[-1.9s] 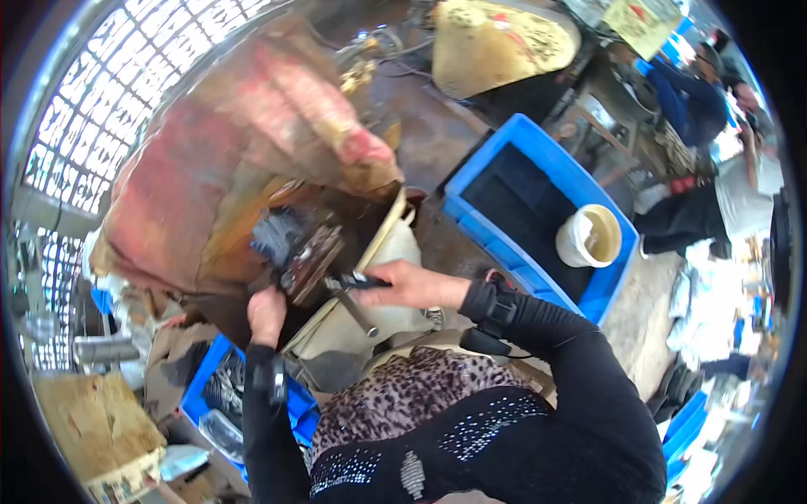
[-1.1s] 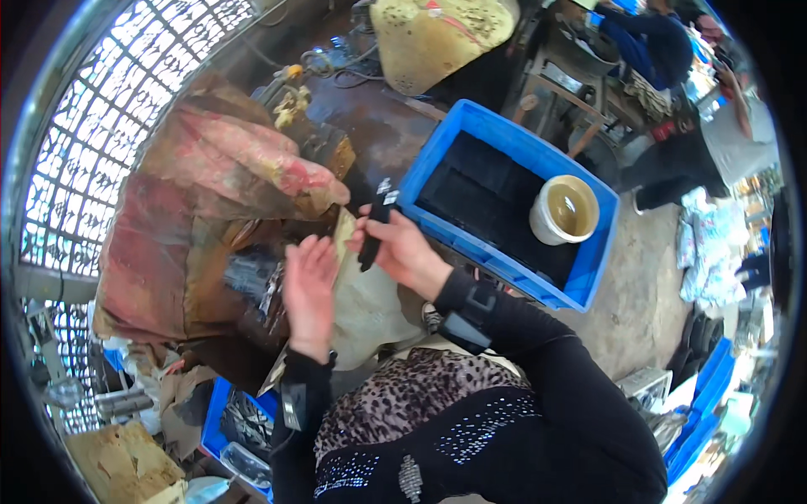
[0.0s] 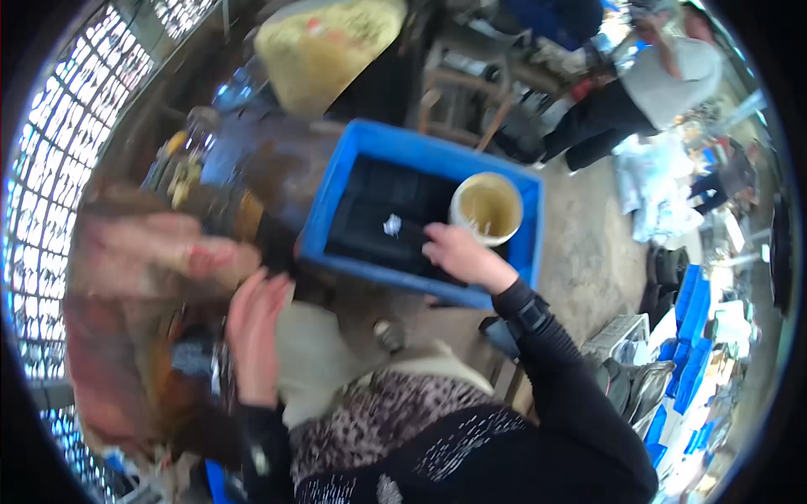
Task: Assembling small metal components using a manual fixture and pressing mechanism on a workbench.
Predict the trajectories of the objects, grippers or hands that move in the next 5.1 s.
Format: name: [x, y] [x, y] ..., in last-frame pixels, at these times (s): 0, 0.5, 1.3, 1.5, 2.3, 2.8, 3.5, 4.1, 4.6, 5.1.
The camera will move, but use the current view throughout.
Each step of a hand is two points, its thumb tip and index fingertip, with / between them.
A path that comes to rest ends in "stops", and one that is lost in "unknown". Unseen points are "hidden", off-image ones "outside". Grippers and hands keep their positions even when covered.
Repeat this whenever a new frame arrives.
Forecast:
bundle of black metal strips: [416, 236] [450, 225] [486, 214] [486, 218] [435, 199] [418, 198] hidden hidden hidden hidden
hinged metal fixture with lever handle: [227, 372] [227, 372] [227, 372] [227, 372] [227, 372] [227, 372] [227, 372] [227, 372] [244, 379] [247, 383]
left hand: [263, 297]/[264, 274] [190, 385]/[191, 373] [211, 398]/[206, 390] [211, 397]/[206, 388] [214, 397]/[209, 388] [215, 401]/[209, 393] [217, 400]/[212, 392] [221, 407]/[214, 400] [261, 499]/[258, 496] [253, 476]/[246, 472]
right hand: [427, 251]/[427, 247] [419, 260]/[421, 259] [488, 222]/[493, 223] [487, 222]/[492, 229] [435, 205]/[431, 209] [412, 207]/[419, 211] [408, 207]/[427, 197] [252, 317]/[235, 303] [299, 420]/[270, 415] [296, 425]/[272, 418]

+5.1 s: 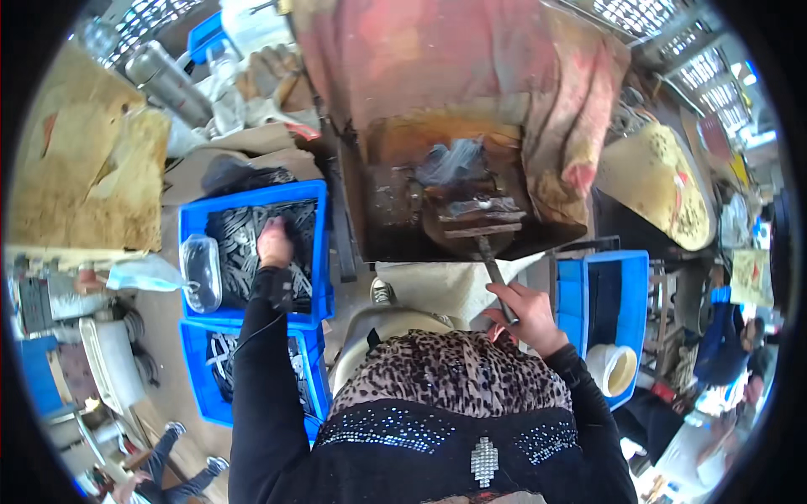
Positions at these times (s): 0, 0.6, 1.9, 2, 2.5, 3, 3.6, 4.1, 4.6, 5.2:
hinged metal fixture with lever handle: [483, 237] [485, 236] [476, 233] [475, 234] [474, 231] [478, 174] [484, 149] [470, 157] stops
flat dark metal strip: hidden hidden [427, 177] [429, 183] [454, 197] hidden hidden hidden hidden hidden
left hand: [284, 233]/[286, 223] [285, 240]/[283, 228] [418, 175]/[426, 170] [418, 182]/[427, 177] [421, 199]/[439, 197] [360, 196]/[364, 182] [245, 362]/[245, 358] [357, 425]/[338, 435] [375, 448]/[378, 449] [359, 468]/[346, 478]
right hand: [490, 314]/[495, 290] [493, 313]/[496, 293] [485, 315]/[491, 298] [486, 316]/[492, 299] [484, 314]/[490, 297] [494, 191]/[505, 182] [497, 76]/[505, 82] [523, 182]/[526, 185] [551, 321]/[553, 316] [536, 310]/[543, 305]

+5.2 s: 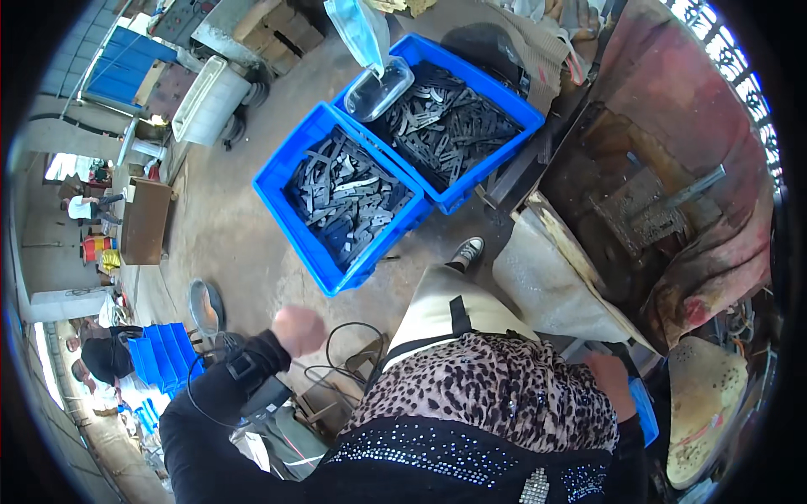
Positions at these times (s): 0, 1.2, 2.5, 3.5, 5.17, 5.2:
flat dark metal strip: hidden hidden hidden [480, 133] [593, 178] [591, 179]
left hand: [328, 341]/[307, 338] [369, 93]/[385, 74] [345, 191]/[348, 188] [433, 95]/[438, 99] [563, 189]/[588, 188] [562, 189]/[587, 189]
right hand: [583, 368]/[590, 371] [339, 408]/[335, 379] [642, 268]/[630, 233] [635, 208]/[632, 187] [694, 147]/[695, 157] [694, 147]/[695, 158]

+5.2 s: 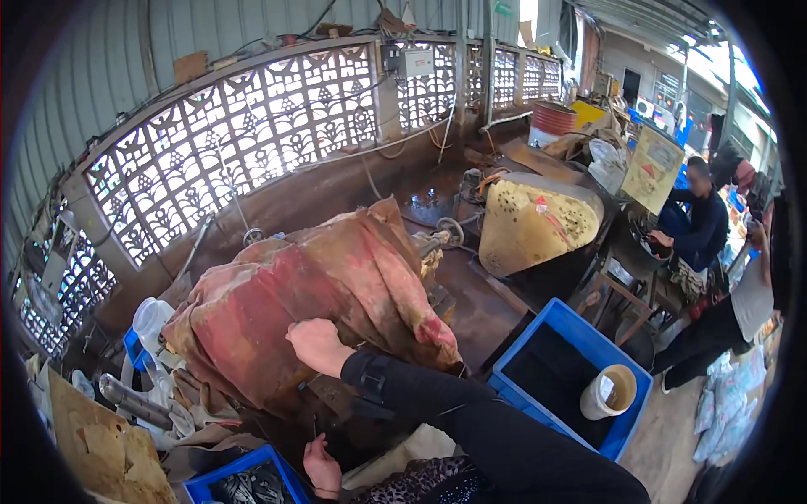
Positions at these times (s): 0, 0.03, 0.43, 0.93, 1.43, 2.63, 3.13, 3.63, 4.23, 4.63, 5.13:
flat dark metal strip: [315, 427] [316, 428] [312, 427] [311, 439] [253, 372] [229, 369] [271, 356] [295, 397] [321, 433] [325, 435] [317, 433]
left hand: [322, 452]/[323, 434] [322, 453]/[323, 434] [323, 455]/[321, 436] [321, 457]/[324, 448] [269, 393]/[275, 385] [248, 385]/[251, 377] [292, 375]/[296, 373] [291, 402]/[294, 398] [326, 454]/[329, 446] [329, 454]/[333, 447] [325, 450]/[327, 443]
right hand: [291, 338]/[300, 337] [291, 339]/[300, 337] [290, 338]/[298, 337] [291, 341]/[297, 342] [311, 432]/[303, 416] [297, 466]/[269, 433] [267, 372]/[259, 339] [267, 438]/[258, 422] [294, 333]/[308, 325] stops

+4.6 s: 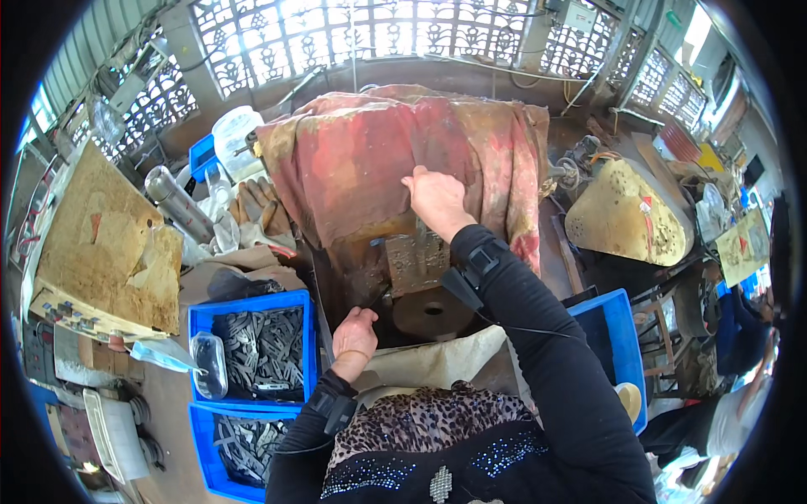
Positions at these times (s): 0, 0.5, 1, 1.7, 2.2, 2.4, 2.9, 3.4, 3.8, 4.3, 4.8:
hinged metal fixture with lever handle: [420, 256] [419, 257] [442, 295] [437, 310] [440, 319] [440, 319] [440, 319] [437, 318] [438, 315] [436, 289] [427, 252]
flat dark metal strip: hidden hidden hidden hidden hidden [468, 258] [464, 332] [457, 393] [456, 394] [442, 283] [422, 168]
flat dark metal strip: [373, 302] [367, 297] [379, 258] [386, 268] [392, 275] [441, 281] [395, 267] [417, 287] [424, 288] hidden hidden
left hand: [367, 325]/[374, 318] [365, 318]/[371, 312] [364, 292]/[378, 277] [373, 292]/[370, 290] [393, 283]/[388, 288] [434, 297]/[429, 294] [379, 287]/[389, 266] [391, 293]/[412, 287] [393, 297]/[414, 288] [320, 312]/[324, 297] [258, 387]/[257, 380]
right hand: [406, 180]/[420, 183] [406, 180]/[420, 181] [459, 352]/[460, 345] [448, 389]/[450, 378] [477, 336]/[478, 331] [459, 286]/[458, 279] [474, 361]/[472, 350] [464, 397]/[455, 379] [468, 395]/[457, 379] [459, 319]/[454, 302] [420, 176]/[424, 169]

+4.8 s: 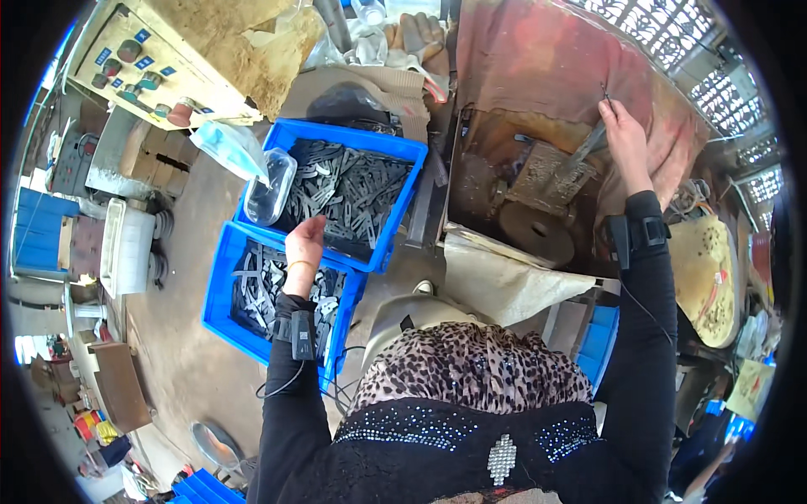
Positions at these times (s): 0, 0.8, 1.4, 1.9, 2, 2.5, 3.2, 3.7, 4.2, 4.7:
flat dark metal strip: [607, 98] [591, 188] [563, 270] [548, 276] [554, 263] [623, 113] [604, 92] [603, 96] [600, 89] [596, 85]
flat dark metal strip: hidden hidden hidden hidden hidden hidden hidden [379, 168] [457, 145] [485, 171]
left hand: [319, 226]/[321, 219] [382, 340]/[377, 340] [348, 416]/[345, 407] [351, 466]/[351, 462] [343, 457]/[345, 451] [354, 191]/[350, 188] [368, 200]/[366, 194] [378, 188]/[374, 186] [443, 177]/[454, 175] [461, 201]/[475, 201]
right hand: [604, 103]/[605, 101] [614, 177]/[611, 161] [563, 277]/[561, 260] [557, 285]/[553, 271] [560, 271]/[558, 258] [616, 119]/[614, 108] [600, 101]/[603, 98] [598, 104]/[600, 99] [594, 97]/[596, 94] [591, 94]/[594, 96]

